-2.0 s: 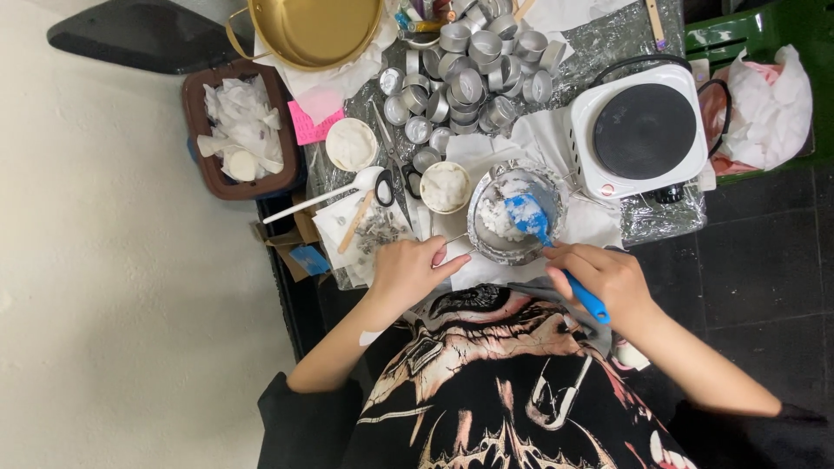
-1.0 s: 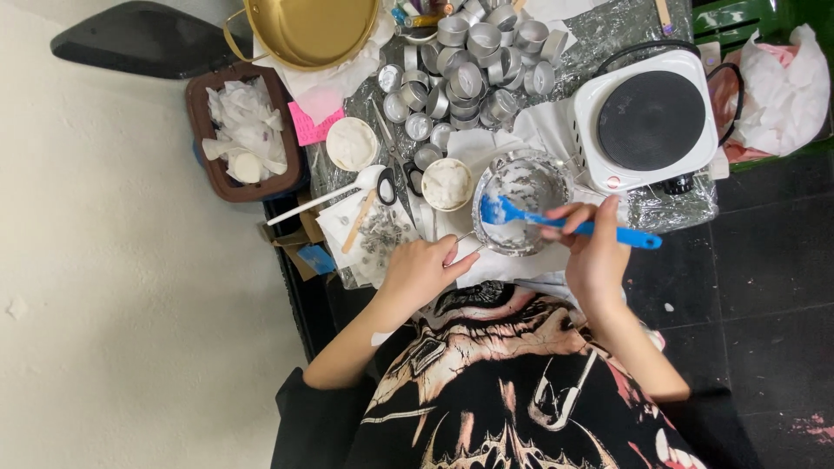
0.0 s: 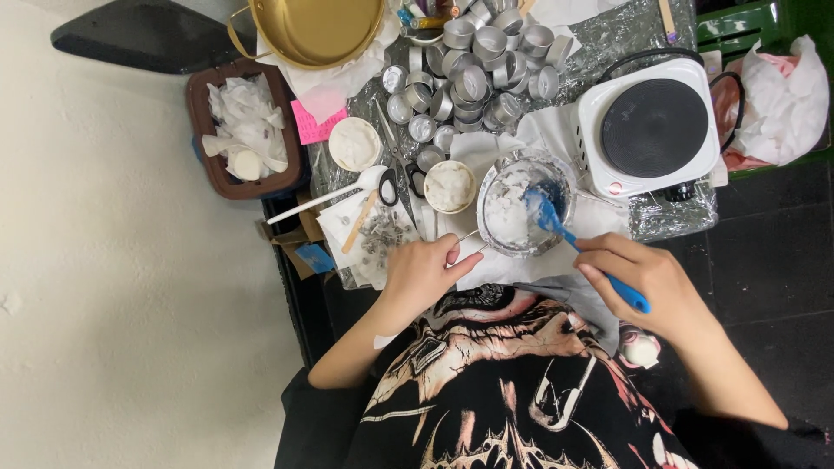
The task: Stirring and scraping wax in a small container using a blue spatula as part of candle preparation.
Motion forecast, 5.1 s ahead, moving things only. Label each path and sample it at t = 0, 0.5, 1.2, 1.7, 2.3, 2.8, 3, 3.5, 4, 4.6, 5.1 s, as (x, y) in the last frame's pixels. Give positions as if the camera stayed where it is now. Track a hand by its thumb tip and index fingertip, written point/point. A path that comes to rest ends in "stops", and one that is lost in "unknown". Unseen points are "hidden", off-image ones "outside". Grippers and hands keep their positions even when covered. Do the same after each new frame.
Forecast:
blue spatula: (582, 249) (573, 268) (616, 242) (576, 249) (573, 248) (575, 248) (582, 234) (596, 231) (622, 232) (580, 274) (582, 265)
small steel melting pot with wire handle: (525, 203) (539, 201) (519, 212) (513, 216) (514, 218) (509, 221) stops
paper cup of white wax: (354, 145) (354, 145) (354, 145) (354, 145) (354, 145) (354, 145) (354, 145) (354, 145) (346, 149) (510, 207) (494, 192)
left hand: (478, 258)/(448, 264) (492, 260)/(461, 266) (476, 269)/(448, 270) (478, 271)/(449, 272) (480, 271)/(449, 275) (478, 277)/(446, 272) (478, 278)/(446, 274) (437, 235)/(426, 218) (376, 162)/(304, 129) (527, 241)/(481, 154) (507, 224)/(461, 143)
right hand: (583, 267)/(581, 259) (578, 272)/(571, 278) (675, 227)/(635, 244) (591, 243)/(584, 259) (582, 240)/(582, 259) (586, 237)/(584, 245) (610, 226)/(606, 230) (647, 223)/(630, 232) (692, 239)/(668, 246) (594, 320)/(610, 299) (600, 304)/(605, 297)

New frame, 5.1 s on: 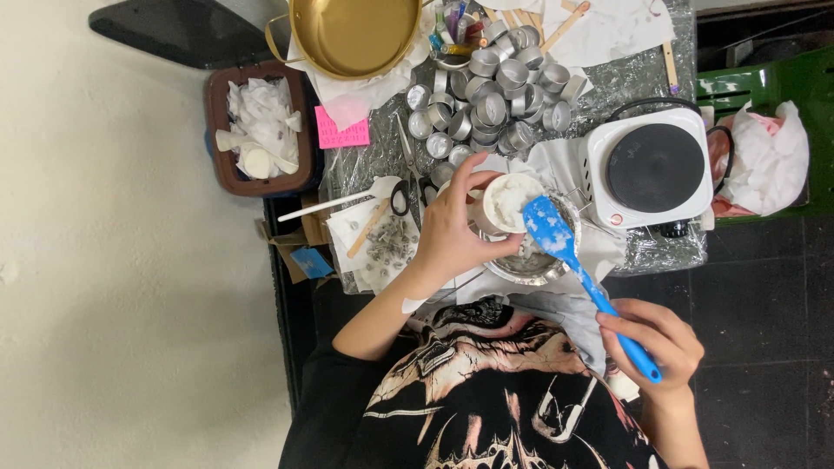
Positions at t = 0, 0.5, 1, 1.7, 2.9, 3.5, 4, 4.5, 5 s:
blue spatula: (586, 283) (630, 280) (576, 247) (582, 258) (618, 249) (592, 275) (575, 234) (587, 231) (579, 228)
paper cup of white wax: (511, 205) (474, 199) (467, 198) (461, 227) (495, 207) (508, 195) (463, 194) (466, 204) (471, 201)
left hand: (520, 237)/(486, 155) (492, 229)/(443, 160) (483, 224)/(434, 165) (483, 247)/(425, 214) (502, 232)/(466, 180) (516, 224)/(477, 159) (475, 218)/(425, 169) (478, 228)/(430, 177) (484, 226)/(441, 175)
right hand: (601, 321)/(607, 313) (672, 287)/(656, 287) (586, 263)/(592, 252) (606, 253)/(598, 261) (673, 268)/(653, 271) (605, 314)/(619, 307) (577, 252)/(589, 238) (591, 252)/(603, 238) (578, 255)/(585, 235)

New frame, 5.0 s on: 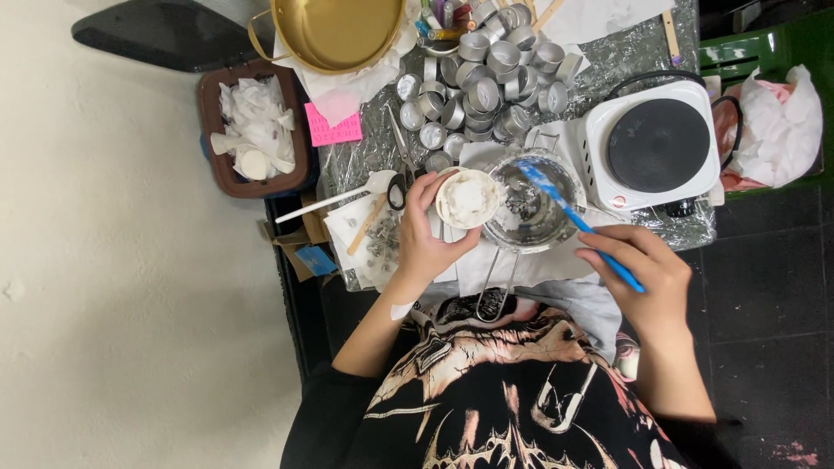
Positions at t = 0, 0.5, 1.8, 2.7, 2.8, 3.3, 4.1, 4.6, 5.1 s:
blue spatula: (579, 224) (588, 237) (608, 254) (577, 254) (567, 258) (607, 232) (604, 237) (620, 250) (624, 239)
paper cup of white wax: (467, 201) (465, 206) (518, 203) (521, 201) (521, 199) (462, 188) (407, 196) (462, 263) (463, 261)
left hand: (481, 225)/(434, 176) (477, 230)/(427, 177) (519, 232)/(482, 160) (522, 227)/(493, 163) (520, 226)/(487, 159) (468, 213)/(417, 159) (423, 214)/(364, 167) (468, 287)/(454, 232) (488, 296)/(464, 287)
right hand: (578, 252)/(585, 232) (608, 227)/(603, 228) (636, 290)/(640, 271) (582, 308)/(599, 284) (569, 321)/(579, 289) (617, 246)/(622, 238) (608, 257)/(615, 244) (625, 262)/(634, 257) (625, 252)/(635, 247)

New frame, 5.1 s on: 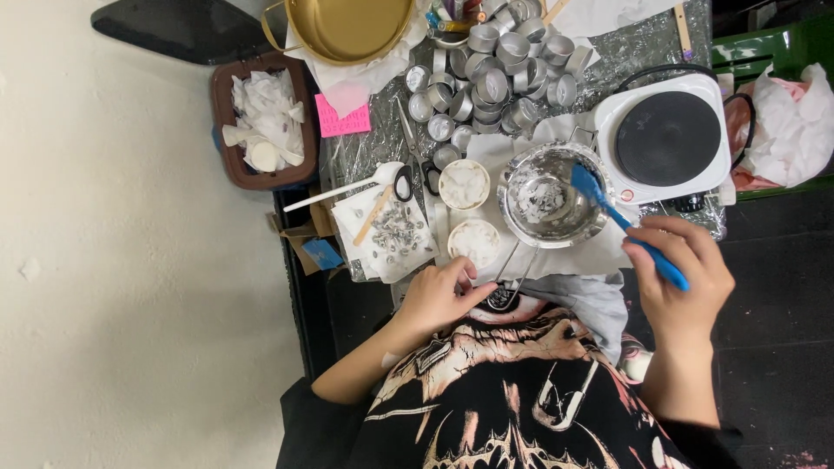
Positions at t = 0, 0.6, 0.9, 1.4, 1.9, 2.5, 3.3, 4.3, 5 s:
blue spatula: (627, 227) (602, 208) (583, 196) (544, 222) (533, 199) (532, 221) (521, 239) (540, 212) (511, 249)
small steel melting pot with wire handle: (553, 195) (550, 193) (543, 179) (512, 176) (463, 187) (472, 184) (453, 172) (453, 179) (459, 192)
left hand: (490, 287)/(466, 278) (513, 295)/(513, 263) (504, 262)/(490, 256) (454, 264)/(434, 265) (418, 261)/(390, 265) (428, 261)/(403, 266) (422, 258)/(396, 266) (415, 260)/(389, 271) (445, 275)/(422, 289)
right hand: (627, 240)/(638, 234) (604, 224)/(613, 220) (587, 219)/(591, 208) (574, 256)/(571, 248) (542, 234)/(544, 226) (542, 248)/(555, 241) (534, 280)/(541, 283) (575, 267)/(569, 245) (538, 273)/(538, 273)

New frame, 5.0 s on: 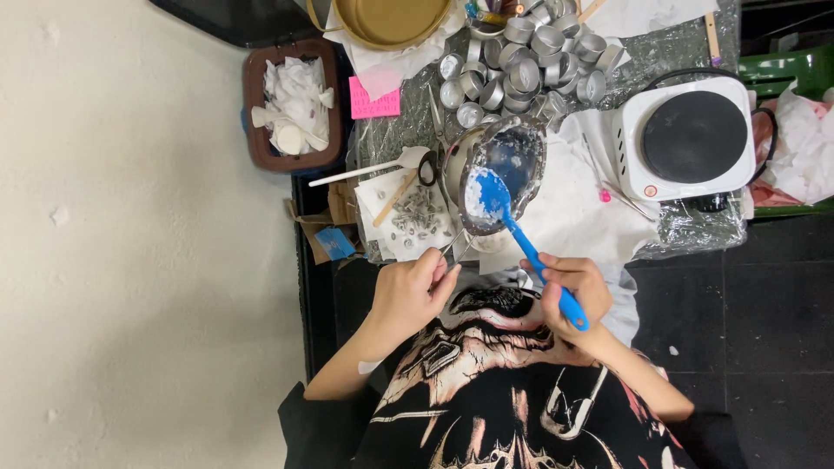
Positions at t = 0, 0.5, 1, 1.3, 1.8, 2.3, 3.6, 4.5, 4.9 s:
blue spatula: (526, 248) (537, 208) (571, 215) (580, 234) (577, 246) (570, 248) (545, 264) (579, 240) (558, 239)
small steel melting pot with wire handle: (493, 176) (486, 168) (436, 168) (418, 162) (424, 167) (429, 172) (435, 192) (440, 190) (444, 192)
left hand: (458, 268)/(434, 281) (450, 261)/(426, 269) (417, 264)/(389, 276) (407, 258)/(379, 273) (409, 259)/(382, 274) (412, 263)/(387, 275) (411, 277)/(387, 290) (410, 271)/(386, 281) (408, 271)/(386, 280)
right hand: (552, 274)/(552, 274) (596, 224)/(580, 222) (636, 223)/(619, 226) (633, 245)/(622, 245) (618, 267)/(613, 260) (599, 278)/(598, 268) (566, 298)/(566, 295) (617, 262)/(607, 258) (585, 260)/(578, 258)

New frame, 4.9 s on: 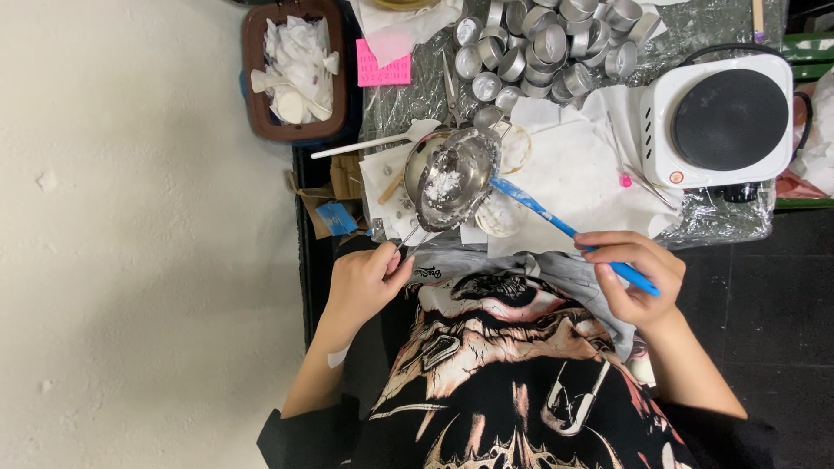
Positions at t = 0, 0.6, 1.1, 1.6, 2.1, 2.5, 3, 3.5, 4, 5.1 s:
blue spatula: (571, 232) (557, 261) (644, 203) (563, 160) (550, 188) (622, 187) (604, 244) (614, 217) (639, 250) (628, 219)
small steel melting pot with wire handle: (452, 177) (453, 182) (427, 147) (497, 118) (505, 112) (534, 136) (600, 162) (591, 154) (591, 186) (588, 176)
left hand: (412, 258)/(388, 268) (409, 261)/(383, 270) (399, 244)/(370, 258) (436, 214)/(405, 223) (445, 215)/(409, 220) (455, 228)/(421, 237) (530, 253)/(501, 258) (530, 255)/(497, 259) (511, 259)/(485, 266) (538, 268)/(504, 273)
right hand: (598, 255)/(591, 252) (580, 300)/(578, 294) (730, 224)/(696, 230) (573, 208)/(583, 202) (585, 228)/(586, 226) (620, 245)/(635, 223) (632, 295)/(624, 279) (691, 246)/(665, 245) (661, 280)/(657, 281) (692, 257)/(672, 251)

